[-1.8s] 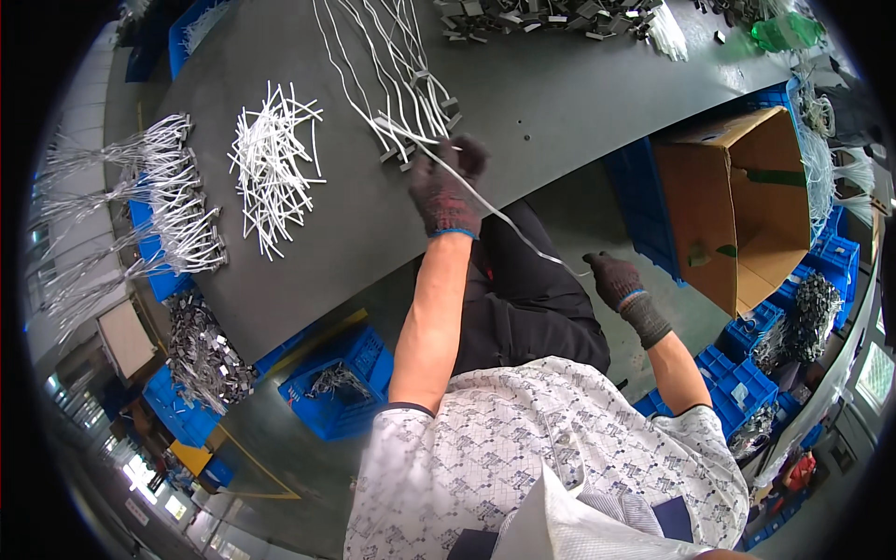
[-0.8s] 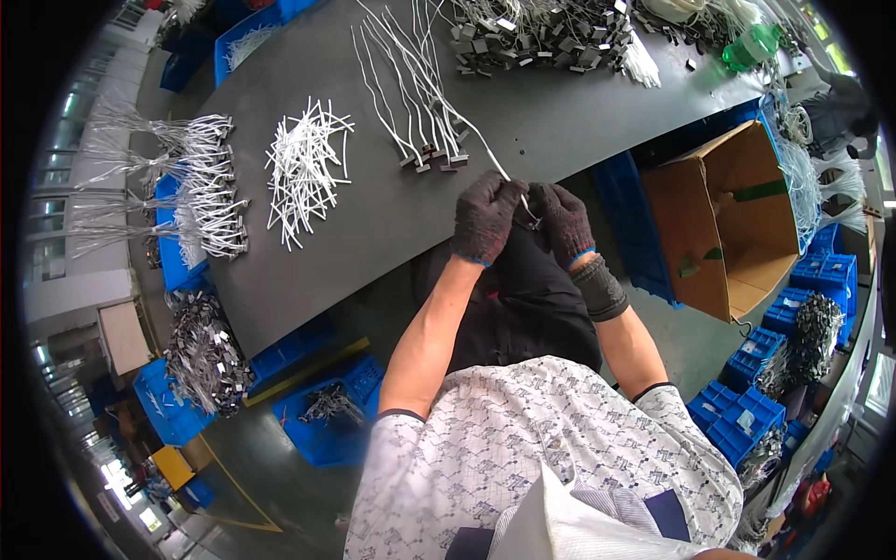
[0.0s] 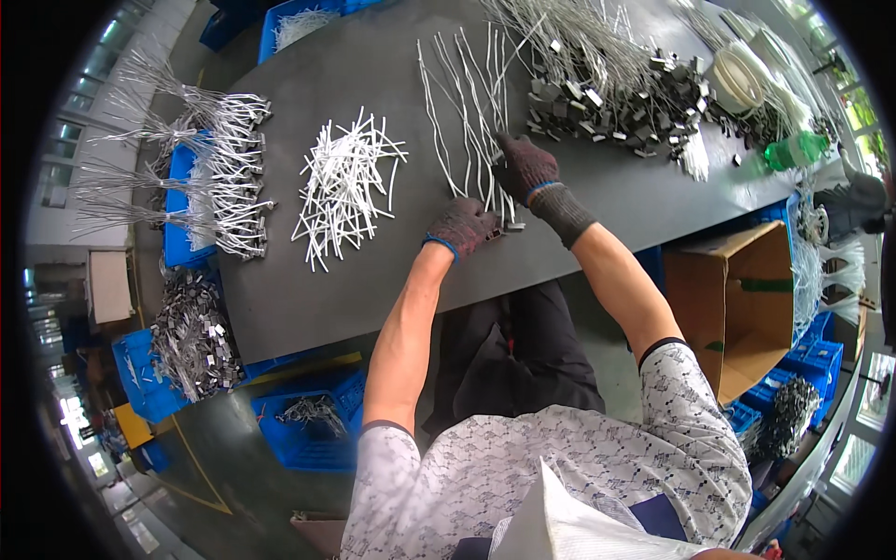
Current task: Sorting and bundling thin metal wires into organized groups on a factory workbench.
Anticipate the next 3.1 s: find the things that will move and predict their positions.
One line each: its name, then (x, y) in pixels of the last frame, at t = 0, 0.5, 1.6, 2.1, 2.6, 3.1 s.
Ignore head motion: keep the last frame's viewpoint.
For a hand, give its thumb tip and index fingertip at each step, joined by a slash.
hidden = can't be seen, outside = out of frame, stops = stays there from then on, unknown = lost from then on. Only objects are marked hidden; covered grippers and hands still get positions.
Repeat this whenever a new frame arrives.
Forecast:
thin metal wire with end tab: hidden (548, 132) (564, 282) (564, 259) (509, 175) (517, 172)
short white sleeve tube: hidden hidden (441, 164) (530, 183) (560, 261) (574, 276)
left hand: (493, 214)/(481, 224) (387, 193)/(382, 198) (480, 179)/(483, 178) (558, 212)/(557, 220) (556, 244)/(565, 243) (587, 288)/(587, 282)
right hand: (500, 160)/(501, 142) (575, 185)/(585, 185) (603, 351)/(604, 349) (589, 335)/(588, 326) (575, 321)/(572, 298) (583, 312)/(584, 273)

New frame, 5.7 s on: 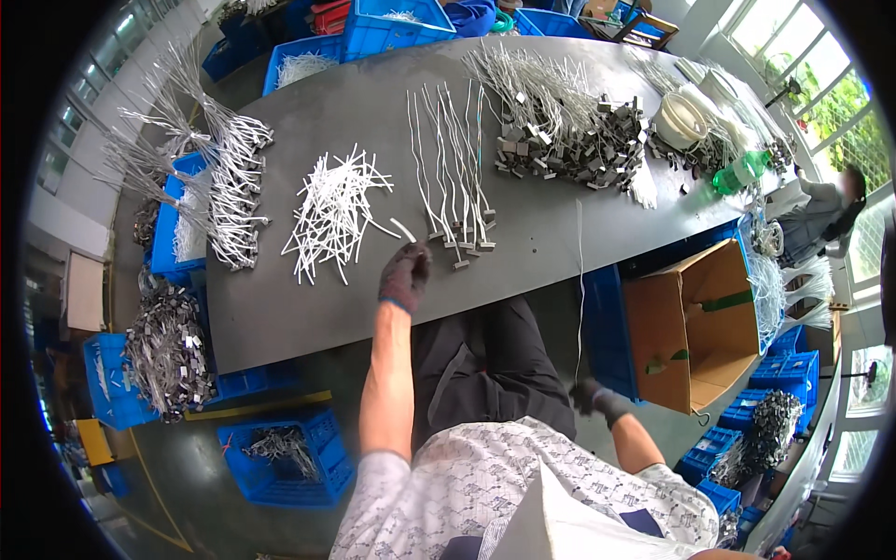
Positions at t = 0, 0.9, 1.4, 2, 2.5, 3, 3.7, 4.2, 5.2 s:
thin metal wire with end tab: (581, 287) (539, 285) (463, 158) hidden hidden hidden hidden hidden hidden
short white sleeve tube: (403, 231) (481, 195) (498, 250) hidden hidden hidden hidden hidden hidden
thin metal wire with end tab: hidden hidden hidden hidden (544, 205) (580, 288) (539, 284) (535, 288) (494, 148)
short white sleeve tube: hidden hidden hidden hidden (383, 215) (408, 220) (436, 185) (445, 178) (519, 241)
left hand: (417, 246)/(417, 245) (503, 204)/(503, 215) (516, 264)/(505, 272) (424, 226)/(420, 234) (392, 232)/(381, 236) (415, 233)/(415, 237) (469, 191)/(473, 195) (471, 192)/(475, 195) (532, 265)/(532, 272)
right hand: (570, 388)/(569, 391) (564, 366)/(562, 362) (533, 258)/(526, 250) (527, 179)/(528, 175) (537, 279)/(547, 275) (582, 389)/(582, 391) (570, 366)/(571, 367) (568, 379)/(570, 380) (529, 272)/(529, 256)

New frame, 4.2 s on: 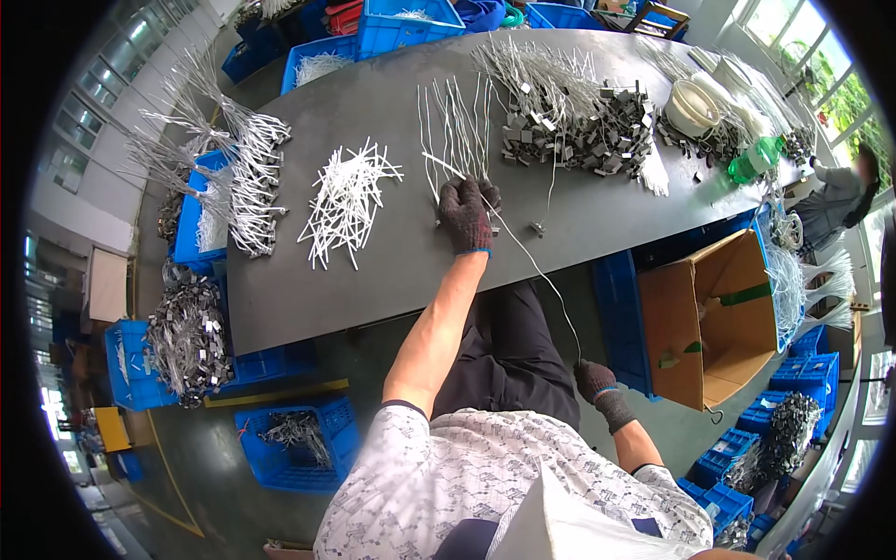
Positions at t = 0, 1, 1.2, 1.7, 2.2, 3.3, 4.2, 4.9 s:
thin metal wire with end tab: (540, 274) (495, 136) (473, 149) hidden hidden hidden hidden hidden
short white sleeve tube: (445, 165) (521, 227) (499, 217) hidden hidden hidden hidden hidden
thin metal wire with end tab: (553, 168) (553, 168) (553, 168) (555, 165) (593, 293) (527, 163) (480, 147) hidden
short white sleeve tube: hidden hidden hidden hidden (381, 229) (530, 208) (488, 210) hidden
left hand: (471, 178)/(475, 181) (534, 250)/(535, 257) (511, 235)/(511, 243) (363, 243)/(358, 244) (391, 239)/(390, 242) (542, 220)/(544, 230) (500, 227)/(500, 239) (365, 246)/(358, 248)
right hand: (578, 370)/(580, 371) (533, 257)/(532, 242) (532, 232)/(529, 227) (541, 231)/(540, 233) (597, 396)/(600, 393) (548, 305)/(554, 297) (554, 209)/(559, 203) (554, 232)/(552, 243)

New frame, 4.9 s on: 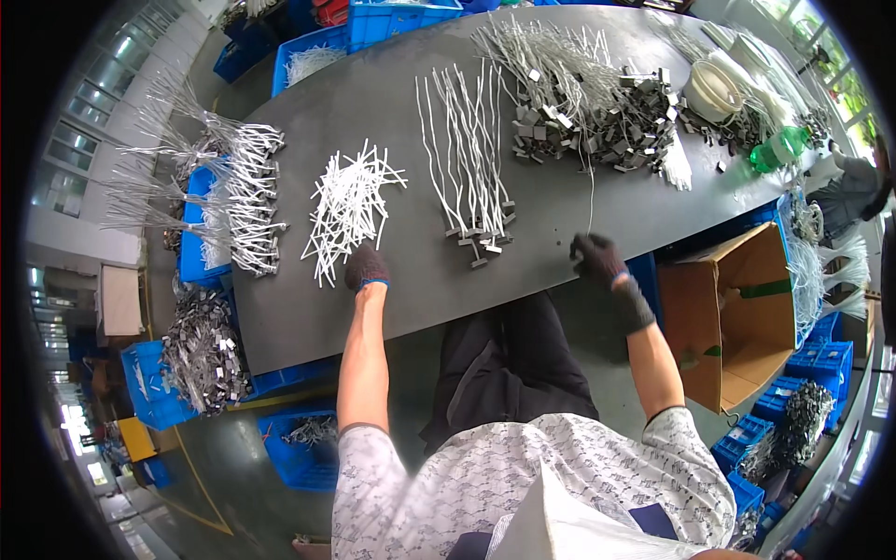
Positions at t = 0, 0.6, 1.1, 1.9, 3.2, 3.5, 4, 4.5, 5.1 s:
thin metal wire with end tab: (591, 175) (598, 273) (555, 286) (494, 160) (491, 172) (491, 172) hidden hidden hidden
short white sleeve tube: hidden (451, 209) (452, 178) (521, 220) (512, 228) (512, 228) hidden hidden hidden
thin metal wire with end tab: hidden hidden hidden hidden (607, 293) (568, 254) (556, 281) (561, 284) (512, 180)
short white sleeve tube: hidden hidden hidden hidden (388, 243) (434, 209) (437, 172) (463, 179) (563, 269)
left hand: (374, 253)/(368, 255) (467, 230)/(466, 228) (472, 193)/(479, 196) (538, 245)/(540, 249) (407, 241)/(408, 249) (459, 219)/(460, 219) (474, 186)/(477, 188) (491, 195)/(496, 202) (571, 265)/(572, 268)
right hand: (576, 237)/(574, 246) (600, 378)/(600, 377) (599, 364)/(601, 364) (542, 250)/(550, 225) (609, 406)/(611, 406) (593, 367)/(594, 365) (599, 365)/(600, 363) (599, 370)/(599, 368) (585, 286)/(585, 271)

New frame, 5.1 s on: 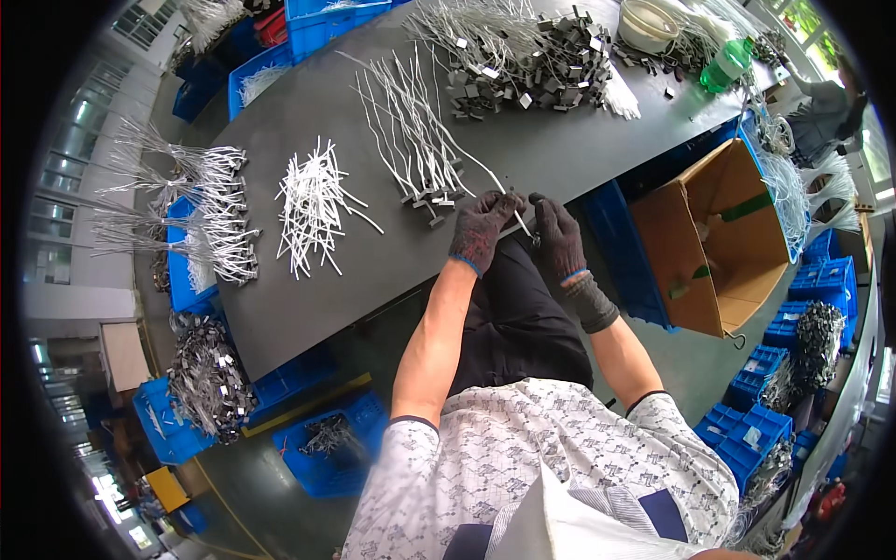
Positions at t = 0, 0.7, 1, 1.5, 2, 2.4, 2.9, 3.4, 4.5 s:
thin metal wire with end tab: hidden hidden hidden (544, 141) (511, 220) (504, 229) (510, 227) (486, 217) (401, 125)
short white sleeve tube: (364, 217) (364, 217) (352, 218) (378, 220) (375, 184) (372, 140) (401, 139) (416, 152) hidden
left hand: (515, 198)/(519, 202) (425, 174)/(424, 183) (372, 223)/(364, 235) (386, 219)/(391, 227) (445, 160)/(446, 160) (401, 145)/(405, 149) (432, 152)/(435, 155) (419, 143)/(425, 148) (422, 177)/(421, 188)
right hand: (536, 216)/(535, 204) (524, 105)/(543, 88) (515, 108)/(515, 113) (546, 240)/(550, 234) (574, 292)/(569, 286) (583, 299)/(577, 295) (577, 300)/(575, 296) (566, 282)/(557, 276) (525, 107)/(533, 82)

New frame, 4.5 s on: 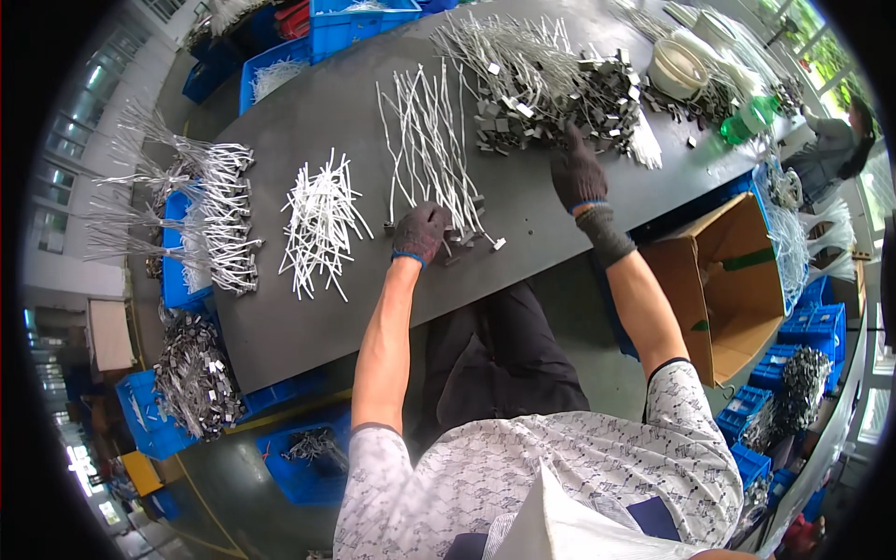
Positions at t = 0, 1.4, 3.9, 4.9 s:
thin metal wire with end tab: hidden hidden (609, 192) (538, 278)
short white sleeve tube: hidden hidden (344, 236) (392, 197)
left hand: (444, 210)/(441, 220) (417, 223)/(417, 222) (365, 253)/(363, 256) (435, 192)/(439, 192)
right hand: (558, 151)/(570, 125) (600, 370)/(600, 367) (601, 287)/(598, 284) (584, 350)/(585, 348)

